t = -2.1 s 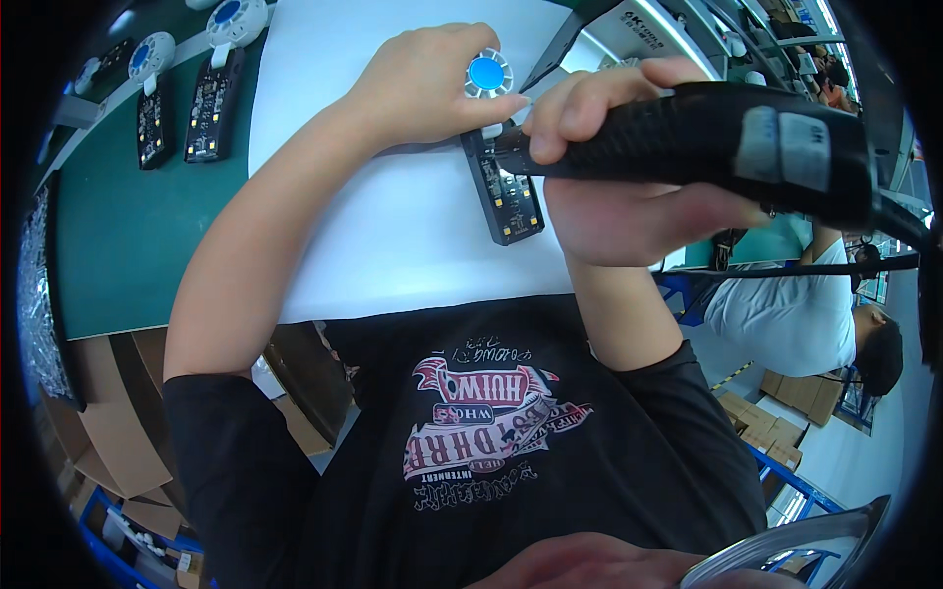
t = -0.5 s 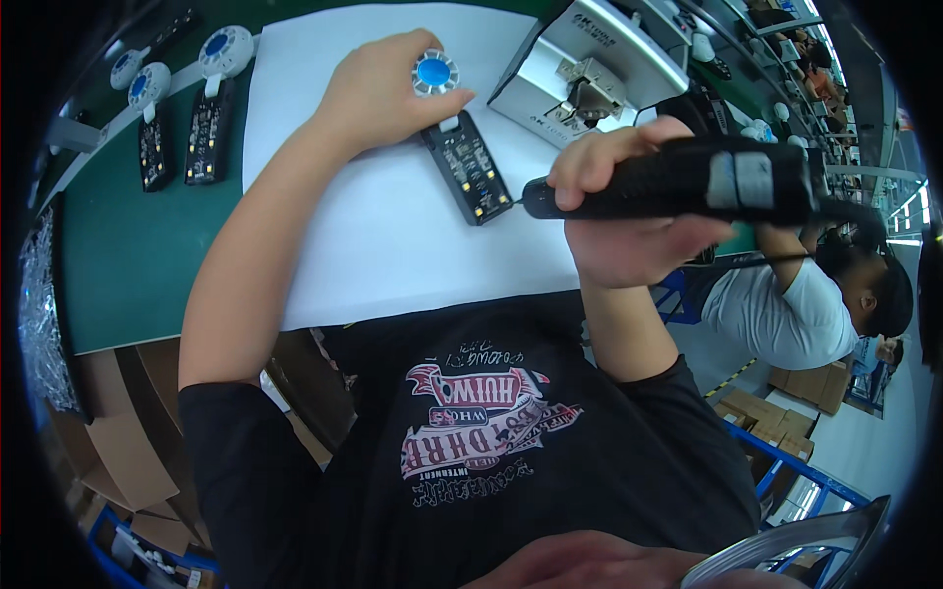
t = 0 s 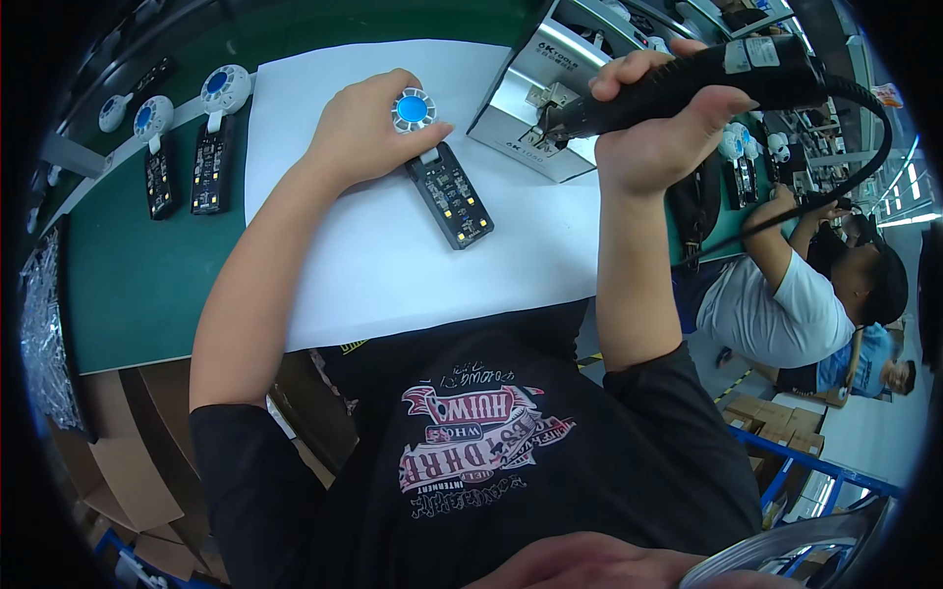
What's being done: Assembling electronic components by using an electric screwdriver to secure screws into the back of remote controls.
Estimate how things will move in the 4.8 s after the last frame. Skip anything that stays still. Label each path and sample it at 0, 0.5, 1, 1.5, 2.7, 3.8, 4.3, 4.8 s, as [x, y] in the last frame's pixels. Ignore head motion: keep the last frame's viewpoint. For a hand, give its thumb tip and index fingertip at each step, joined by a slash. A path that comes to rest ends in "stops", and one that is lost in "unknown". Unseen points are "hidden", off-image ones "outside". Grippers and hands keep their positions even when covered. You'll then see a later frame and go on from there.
black electric screwdriver: [685, 91] [637, 183] [626, 226] [634, 213] [621, 232] [743, 116] [657, 158] [635, 184]
white and blue mini fan with open black handle: [438, 171] [427, 171] [437, 183] [460, 155] [115, 115] stops
white and blue mini fan with open black handle: hidden hidden hidden outside outside [462, 202] stops
left hand: [444, 131]/[412, 97] [446, 127]/[417, 88] [453, 133]/[419, 96] [438, 130]/[406, 96] outside [477, 165]/[454, 122] stops
right hand: [746, 117]/[669, 31] [730, 227]/[635, 110] [693, 281]/[590, 147] [680, 196]/[637, 173] [660, 210]/[623, 195] [783, 166]/[708, 47] [746, 219]/[641, 72] [720, 267]/[628, 96]

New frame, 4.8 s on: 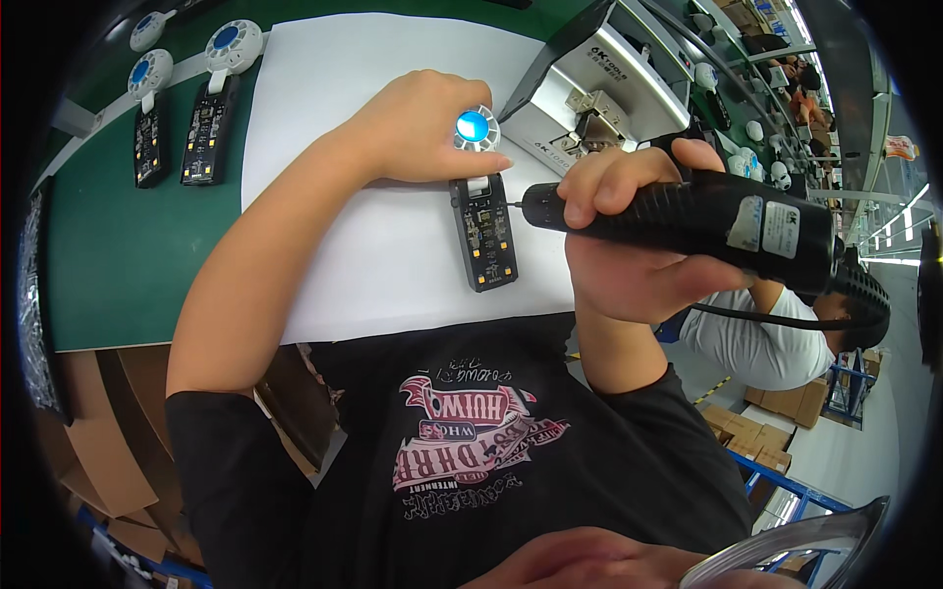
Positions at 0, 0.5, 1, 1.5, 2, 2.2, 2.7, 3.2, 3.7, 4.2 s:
black electric screwdriver: [681, 218] [675, 199] [665, 197] [772, 212] [715, 202] [670, 211] [655, 216] [742, 157] [685, 261] [673, 289]
white and blue mini fan with open black handle: [482, 203] [482, 200] [478, 195] [482, 198] [483, 194] [481, 194] [487, 193] [486, 196] [478, 178] [477, 180]
left hand: [491, 161]/[478, 118] [500, 161]/[476, 118] [491, 154]/[474, 113] [492, 155]/[470, 114] [491, 150]/[468, 108] [495, 150]/[469, 109] [501, 151]/[468, 112] [496, 151]/[461, 117] [484, 132]/[453, 93] [483, 132]/[450, 96]
right hand: [745, 309]/[691, 129] [744, 299]/[678, 126] [739, 298]/[639, 112] [812, 313]/[802, 145] [786, 290]/[734, 118] [747, 317]/[682, 117] [725, 317]/[650, 142] [793, 224]/[747, 91] [747, 348]/[702, 194] [720, 386]/[680, 227]

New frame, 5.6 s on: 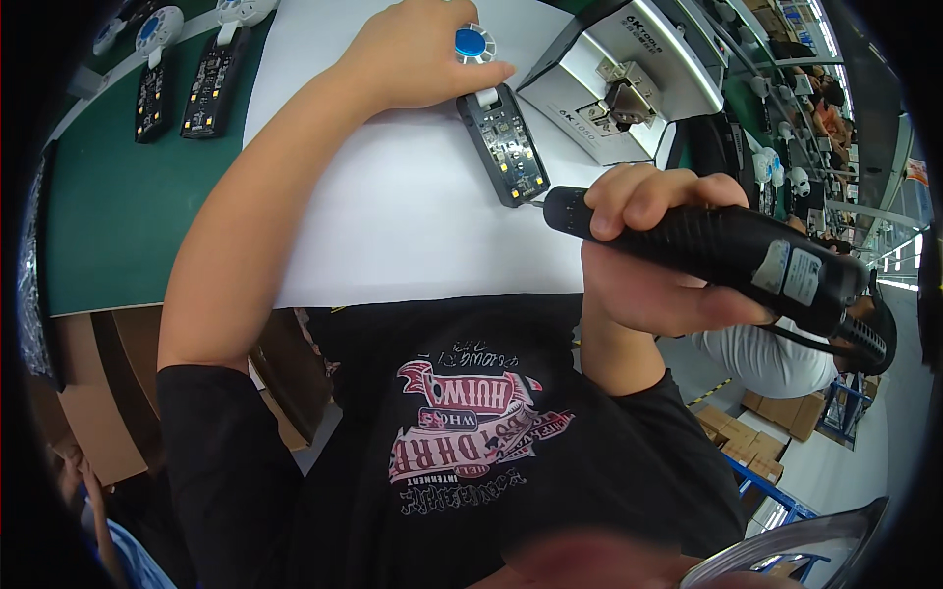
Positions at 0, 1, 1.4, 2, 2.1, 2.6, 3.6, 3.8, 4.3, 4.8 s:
black electric screwdriver: [704, 246] [655, 212] [648, 207] [688, 226] [741, 225] [784, 137] [807, 166] [789, 153] [716, 154] [727, 135]
white and blue mini fan with open black handle: [494, 118] outside outside stops
white and blue mini fan with open black handle: hidden outside outside [477, 162] [477, 167] [515, 178] [506, 178] [501, 157] stops
left hand: [502, 67]/[451, 42] outside outside [498, 127]/[502, 66] [500, 136]/[506, 71] [523, 149]/[506, 91] [509, 137]/[501, 90] [502, 117]/[489, 71] stops
right hand: [753, 354]/[726, 167] [697, 200]/[663, 180] [695, 198]/[657, 176] [738, 216]/[703, 188] [790, 238]/[752, 186] [822, 203]/[753, 69] [845, 244]/[796, 85] [830, 240]/[766, 78] [786, 245]/[711, 73] [800, 217]/[724, 72]

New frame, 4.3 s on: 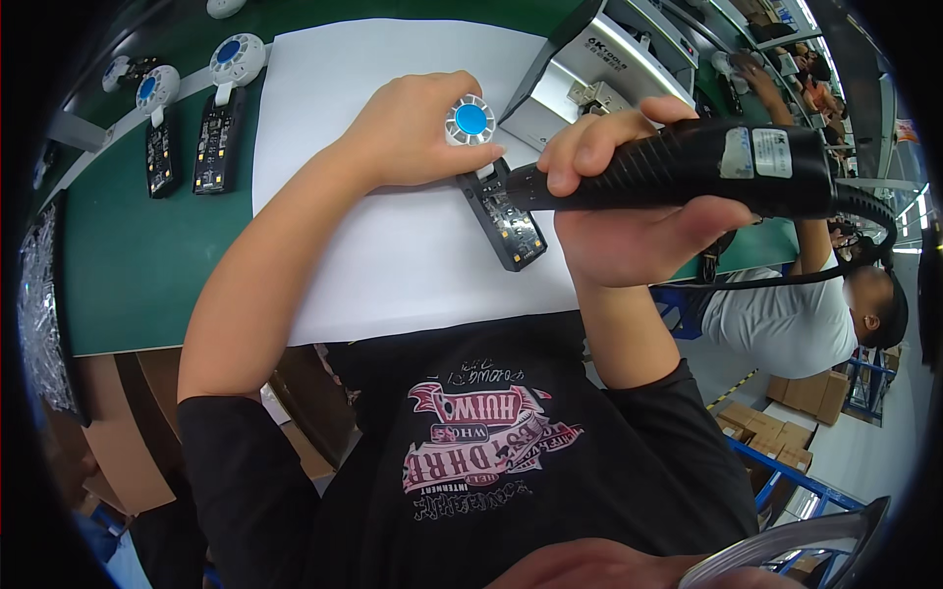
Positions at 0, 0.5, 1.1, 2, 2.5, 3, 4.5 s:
black electric screwdriver: [672, 169] [684, 148] [739, 173] [725, 229] [817, 217] [721, 208] [690, 213]
white and blue mini fan with open black handle: [492, 188] [488, 190] [464, 170] [472, 171] [475, 172] stops
left hand: [492, 152]/[469, 105] [491, 152]/[469, 106] [472, 136]/[452, 92] [478, 132]/[454, 86] [477, 134]/[455, 91] [481, 135]/[458, 88] [480, 128]/[456, 82]
right hand: [755, 245]/[657, 92] [770, 214]/[673, 86] [794, 243]/[721, 112] [790, 305]/[751, 159] [845, 284]/[844, 157] [784, 272]/[717, 130] [771, 270]/[691, 140]

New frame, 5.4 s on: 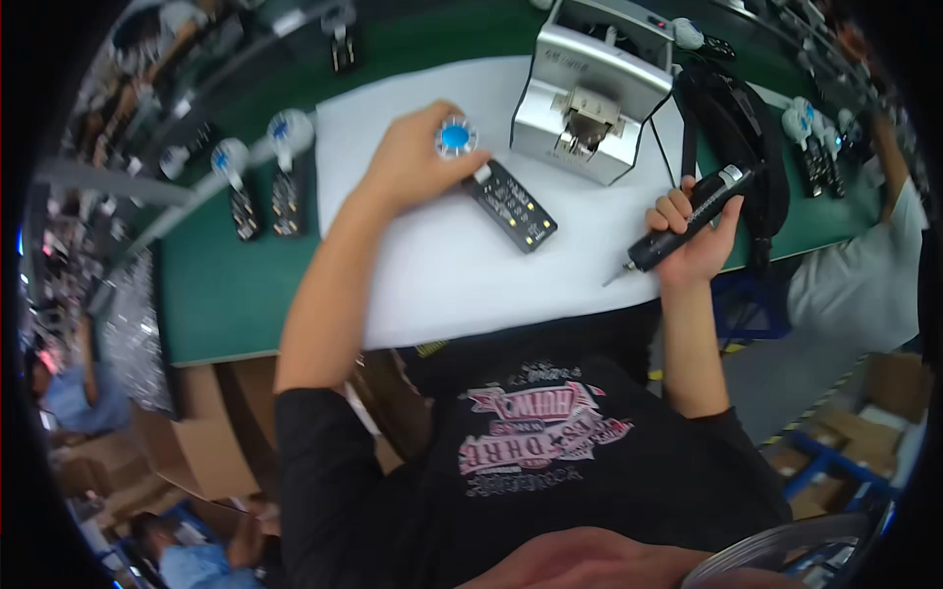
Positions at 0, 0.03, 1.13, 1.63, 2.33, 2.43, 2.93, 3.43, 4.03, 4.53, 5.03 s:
black electric screwdriver: [688, 218] [681, 217] [661, 216] [669, 218] [670, 108] [669, 103] [648, 168] [611, 144] [616, 140] [604, 120] [623, 113]
white and blue mini fan with open black handle: [492, 184] [478, 177] [318, 64] [318, 64] [318, 64] [318, 64] [318, 64] [318, 64] [318, 64] hidden hidden
white and blue mini fan with open black handle: [340, 38] [340, 38] [294, 31] [407, 176] [491, 205] [492, 206] [481, 205] stops
left hand: [484, 156]/[458, 120] [469, 154]/[442, 120] [296, 59]/[268, 73] [431, 158]/[399, 110] [490, 183]/[467, 136] [489, 181]/[462, 133] [345, 113]/[367, 78] [377, 121]/[389, 97] [421, 106]/[421, 92] [454, 110]/[444, 101] [467, 108]/[447, 104]
right hand: [743, 195]/[694, 180] [737, 196]/[687, 181] [704, 203]/[658, 192] [722, 192]/[667, 162] [749, 164]/[654, 32] [742, 157]/[644, 30] [761, 217]/[629, 83] [718, 190]/[582, 79] [721, 177]/[583, 71] [671, 106]/[572, 62] [707, 123]/[611, 63]

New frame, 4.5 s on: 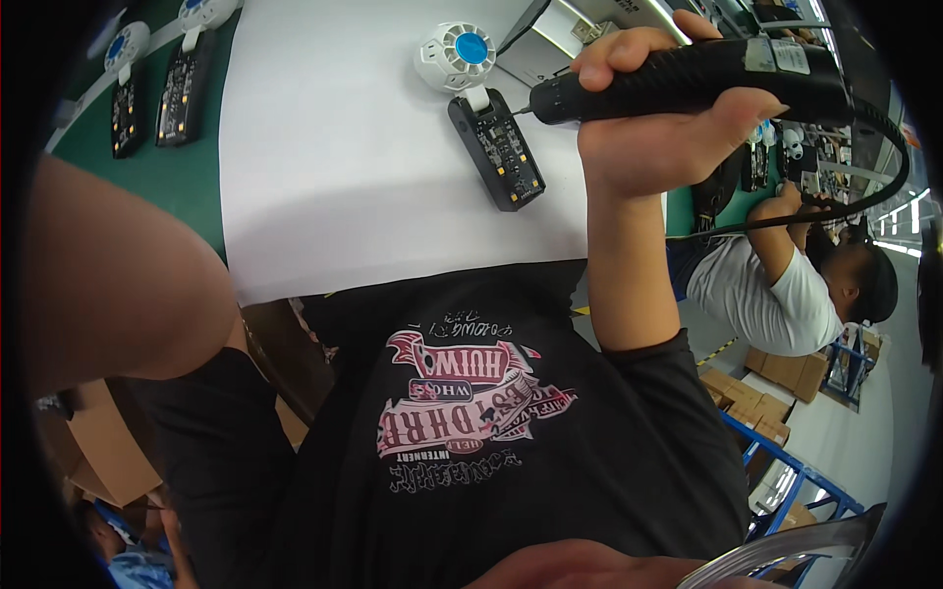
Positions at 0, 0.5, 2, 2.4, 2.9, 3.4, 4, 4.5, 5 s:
black electric screwdriver: [693, 82] [690, 80] [742, 99] [685, 102] [698, 81] [760, 101] [713, 130] [761, 130] [809, 173]
white and blue mini fan with open black handle: [483, 118] [483, 118] [480, 124] [483, 126] [483, 125] [468, 92] [461, 88] [461, 94] [467, 88]
left hand: outside [481, 2]/outside [463, 98]/[457, 43] [468, 95]/[461, 41] [474, 95]/[454, 44] [449, 73]/[430, 25] [445, 63]/[423, 16] stops
right hand: [784, 116]/[672, 10] [758, 126]/[720, 36] [826, 175]/[739, 23] [768, 180]/[649, 15] [785, 160]/[679, 13] [816, 181]/[752, 45] [769, 203]/[698, 59] [806, 189]/[746, 63] [824, 251]/[824, 99]

